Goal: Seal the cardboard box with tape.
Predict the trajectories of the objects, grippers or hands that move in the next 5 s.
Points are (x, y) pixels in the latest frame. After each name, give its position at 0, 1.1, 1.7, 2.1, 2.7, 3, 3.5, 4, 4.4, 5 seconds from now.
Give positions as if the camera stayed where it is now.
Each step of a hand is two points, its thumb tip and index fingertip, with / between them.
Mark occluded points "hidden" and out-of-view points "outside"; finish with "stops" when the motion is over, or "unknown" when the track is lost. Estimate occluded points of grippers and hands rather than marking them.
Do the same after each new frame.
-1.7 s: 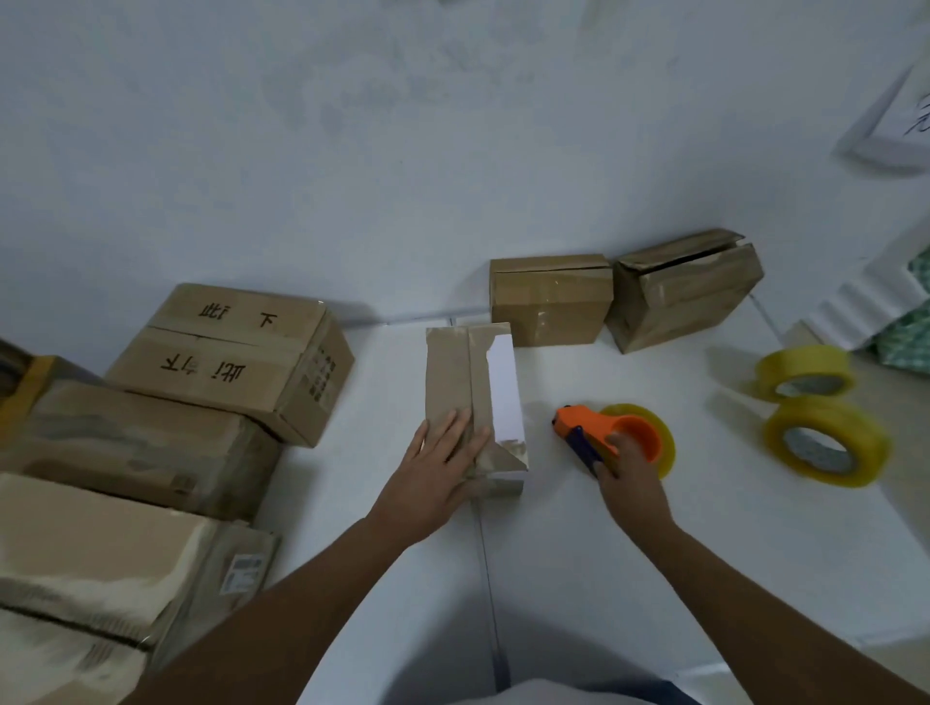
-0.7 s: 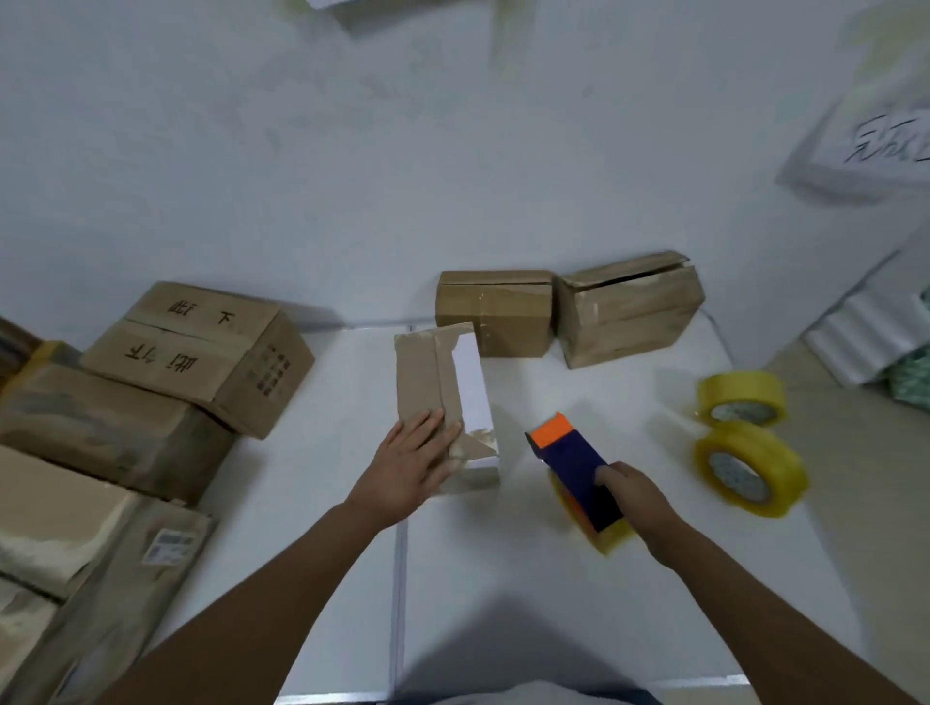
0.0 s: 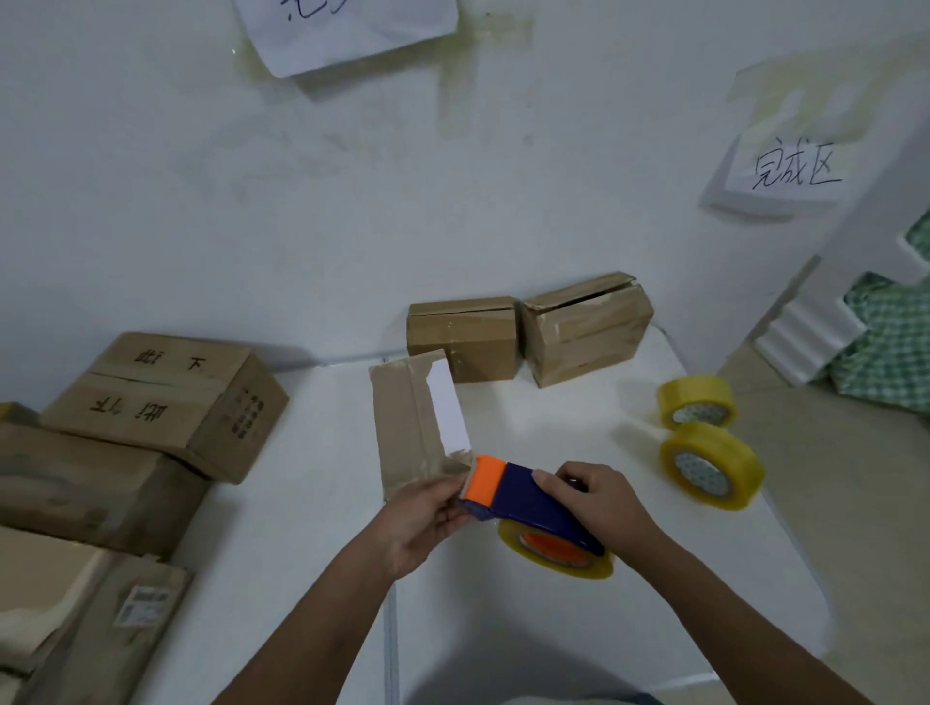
orange and blue tape dispenser: (538, 513) (557, 475) (556, 462) (545, 453) (537, 461) (533, 461) (532, 466) (531, 483) (547, 473) (551, 474)
left hand: (468, 477)/(481, 479) (351, 485)/(358, 488) (364, 484)/(365, 486) (382, 476)/(363, 487) (381, 472)/(358, 479) (380, 466)/(358, 475) (428, 474)/(415, 420) (451, 470)/(464, 454) (465, 463)/(479, 433) (466, 463)/(479, 431)
right hand: (536, 468)/(548, 498) (530, 422)/(561, 460) (531, 421)/(562, 449) (525, 417)/(553, 443) (517, 430)/(542, 455) (514, 429)/(542, 458) (513, 433)/(543, 461) (512, 454)/(543, 481) (531, 457)/(553, 469) (550, 460)/(543, 450)

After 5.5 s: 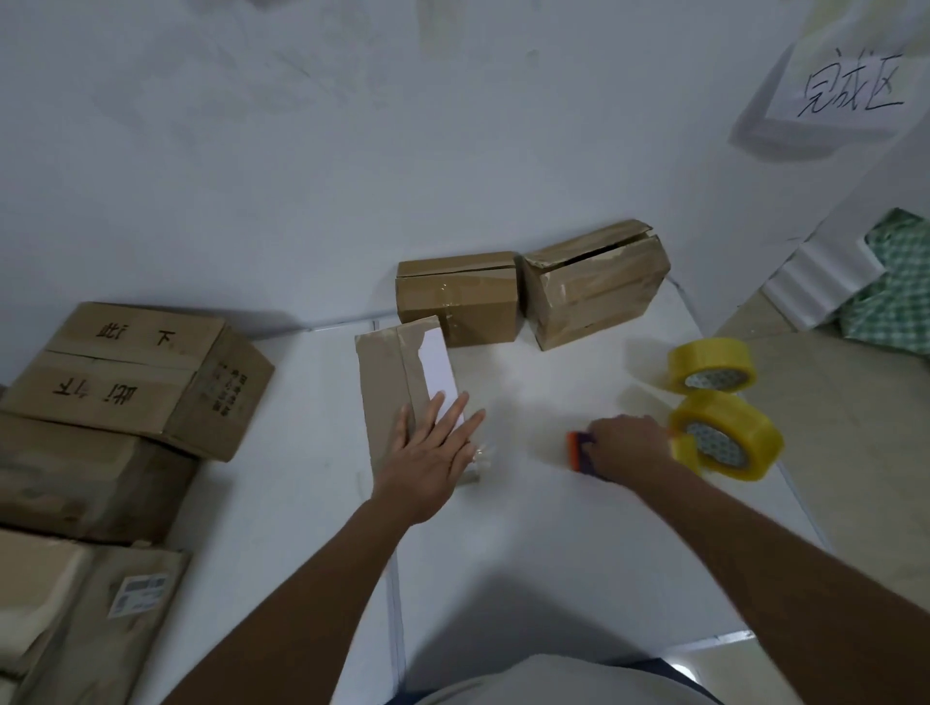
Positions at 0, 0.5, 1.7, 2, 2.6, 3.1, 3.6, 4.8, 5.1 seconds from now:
orange and blue tape dispenser: (618, 452) (557, 446) (567, 454) stops
left hand: (468, 443)/(476, 403) (456, 425)/(470, 396) (463, 471)/(465, 418) (470, 462)/(451, 407) (470, 463)/(453, 406) (471, 460)/(453, 407) (317, 436)/(323, 424) (356, 469)/(360, 471) (365, 455)/(362, 452)
right hand: (584, 428)/(593, 431) (524, 436)/(530, 418) (498, 444)/(494, 456) (495, 441)/(492, 451) (477, 438)/(475, 434) (470, 455)/(469, 432) (444, 459)/(441, 419) (389, 477)/(388, 419) (389, 476)/(389, 418)

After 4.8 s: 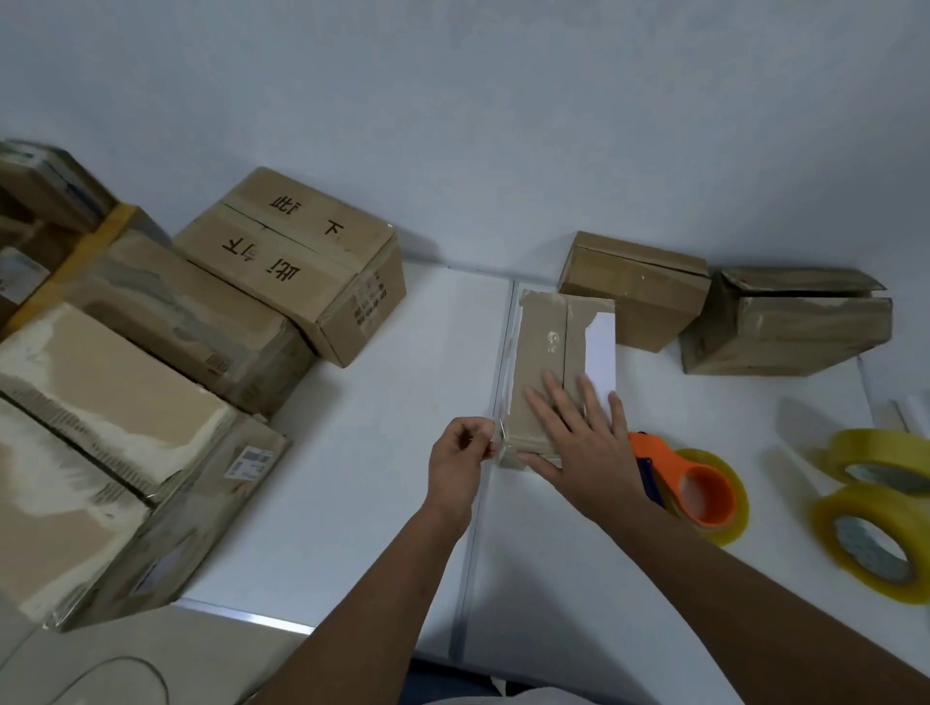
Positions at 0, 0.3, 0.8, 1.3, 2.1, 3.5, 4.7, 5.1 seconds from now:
small cardboard box with white label: (558, 372) (564, 368) (568, 369) (573, 372) (594, 438) (654, 407) stops
orange and blue tape dispenser: (687, 488) (687, 488) (687, 488) (687, 488) (687, 488) (687, 488) (693, 508) (707, 484)
left hand: (489, 428)/(493, 431) (500, 417)/(493, 412) (500, 444)/(506, 418) (498, 452)/(497, 398) (539, 487)/(547, 399) (478, 461)/(461, 410) (546, 481)/(558, 436) (554, 448)/(566, 405)
right hand: (524, 450)/(536, 390) (523, 448)/(536, 389) (522, 447)/(534, 390) (527, 445)/(536, 374) (649, 403)/(664, 383) (651, 413)/(637, 400) (674, 529)/(695, 507) (727, 491)/(727, 494)

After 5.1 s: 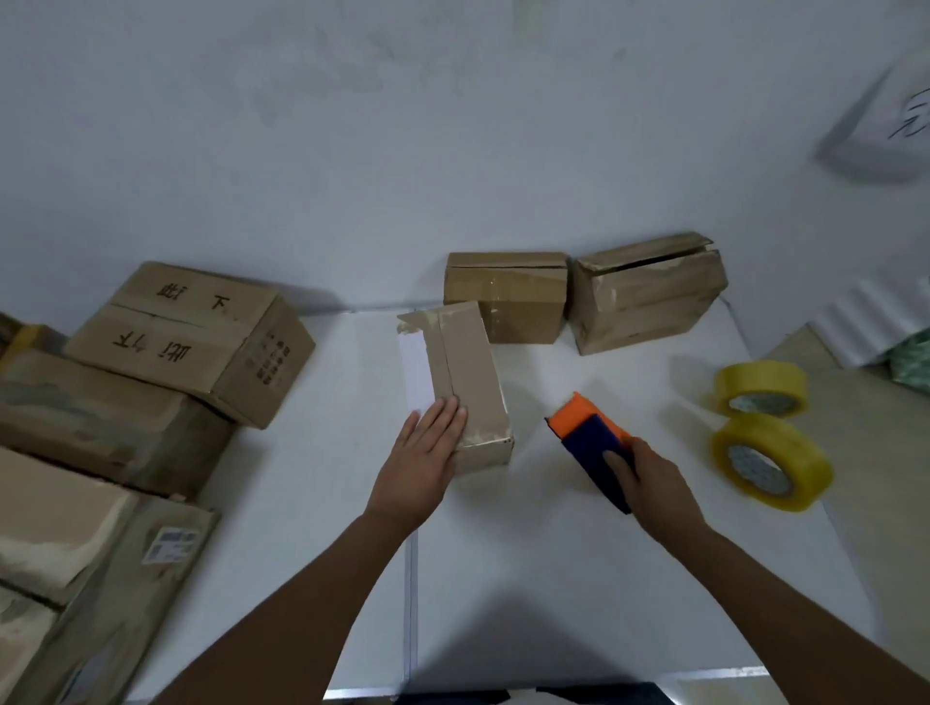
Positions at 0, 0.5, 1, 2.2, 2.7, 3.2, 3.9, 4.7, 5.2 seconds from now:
orange and blue tape dispenser: (597, 451) (583, 450) (557, 462) (601, 451) (600, 430) (598, 416) (593, 417) (592, 425) (586, 454)
left hand: (453, 453)/(458, 411) (494, 414)/(506, 425) (483, 437)/(500, 439) (357, 427)/(366, 430) (401, 443)/(380, 454) (417, 434)/(386, 448) (417, 438)/(389, 451) (450, 431)/(433, 382) (463, 451)/(472, 434)
right hand: (609, 452)/(615, 454) (604, 418)/(615, 439) (559, 428)/(567, 425) (585, 426)/(592, 421) (580, 397)/(600, 405) (580, 383)/(598, 390) (575, 381)/(595, 397) (574, 388)/(597, 410) (570, 414)/(593, 442)

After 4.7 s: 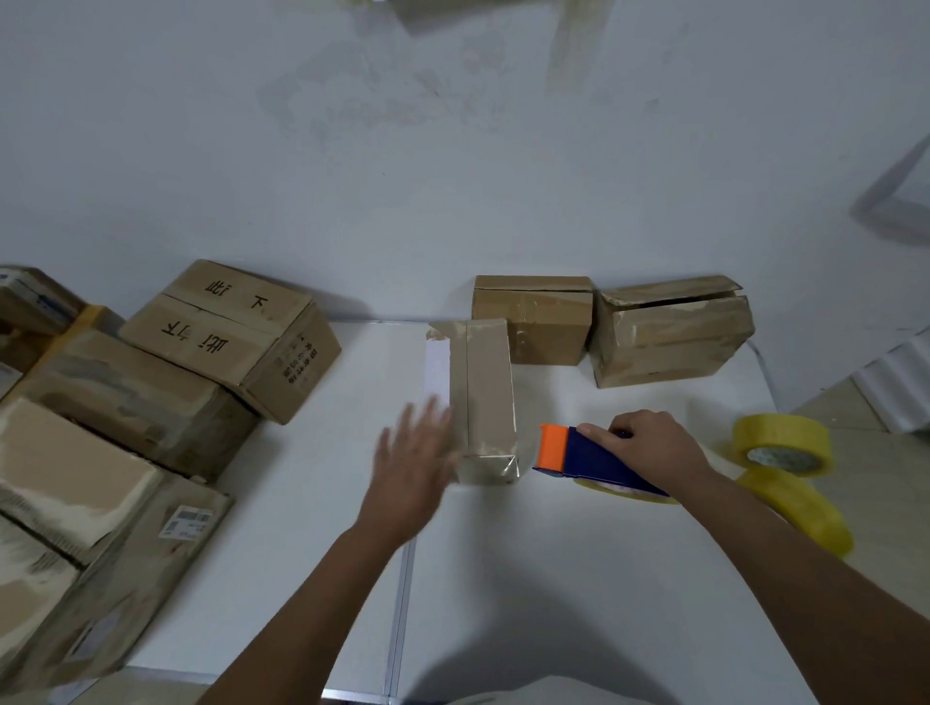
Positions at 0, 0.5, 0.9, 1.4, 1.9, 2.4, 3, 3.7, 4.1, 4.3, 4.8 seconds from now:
orange and blue tape dispenser: (600, 459) (590, 489) (610, 484) (641, 497) (620, 480) (575, 456) (611, 486) stops
left hand: (455, 449)/(444, 399) (466, 470)/(477, 454) (512, 452)/(528, 420) (513, 454)/(527, 419) (514, 455)/(527, 419) (518, 450)/(524, 417) (517, 454)/(528, 421) (515, 457)/(529, 425) (507, 471)/(524, 433) (498, 481)/(517, 436) (516, 479)/(513, 442)
right hand: (582, 420)/(605, 445) (576, 446)/(597, 477) (596, 459)/(614, 470) (622, 467)/(638, 480) (628, 473)/(629, 450) (588, 446)/(588, 431) (587, 477)/(595, 451) (558, 488)/(557, 489) (556, 482)/(555, 490) (560, 478)/(557, 492) (555, 466)/(566, 492)

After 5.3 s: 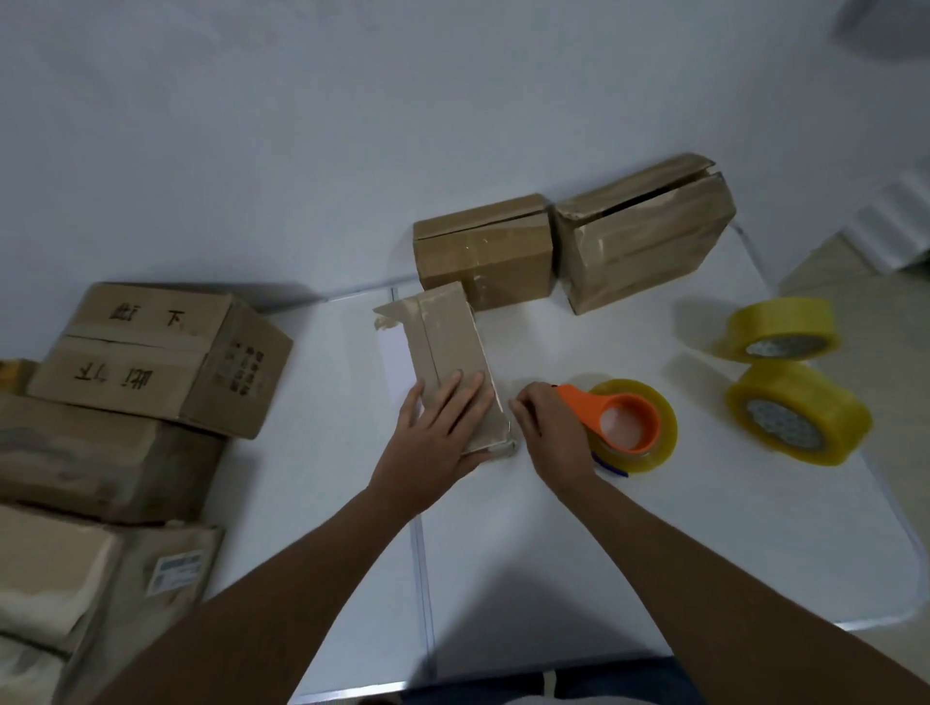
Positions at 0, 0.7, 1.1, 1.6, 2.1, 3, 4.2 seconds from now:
small cardboard box with white label: (439, 363) (437, 361) (435, 366) (426, 384) (430, 375) (434, 373) (422, 398)
left hand: (485, 448)/(479, 388) (488, 446)/(479, 388) (486, 448)/(480, 390) (357, 441)/(376, 444) (378, 472)/(386, 472) (392, 432)/(399, 424) (387, 487)/(367, 417)
right hand: (518, 401)/(524, 416) (504, 428)/(505, 402) (501, 418)/(497, 398) (434, 454)/(434, 396) (414, 463)/(415, 406) (410, 462)/(418, 409) (455, 390)/(477, 348)

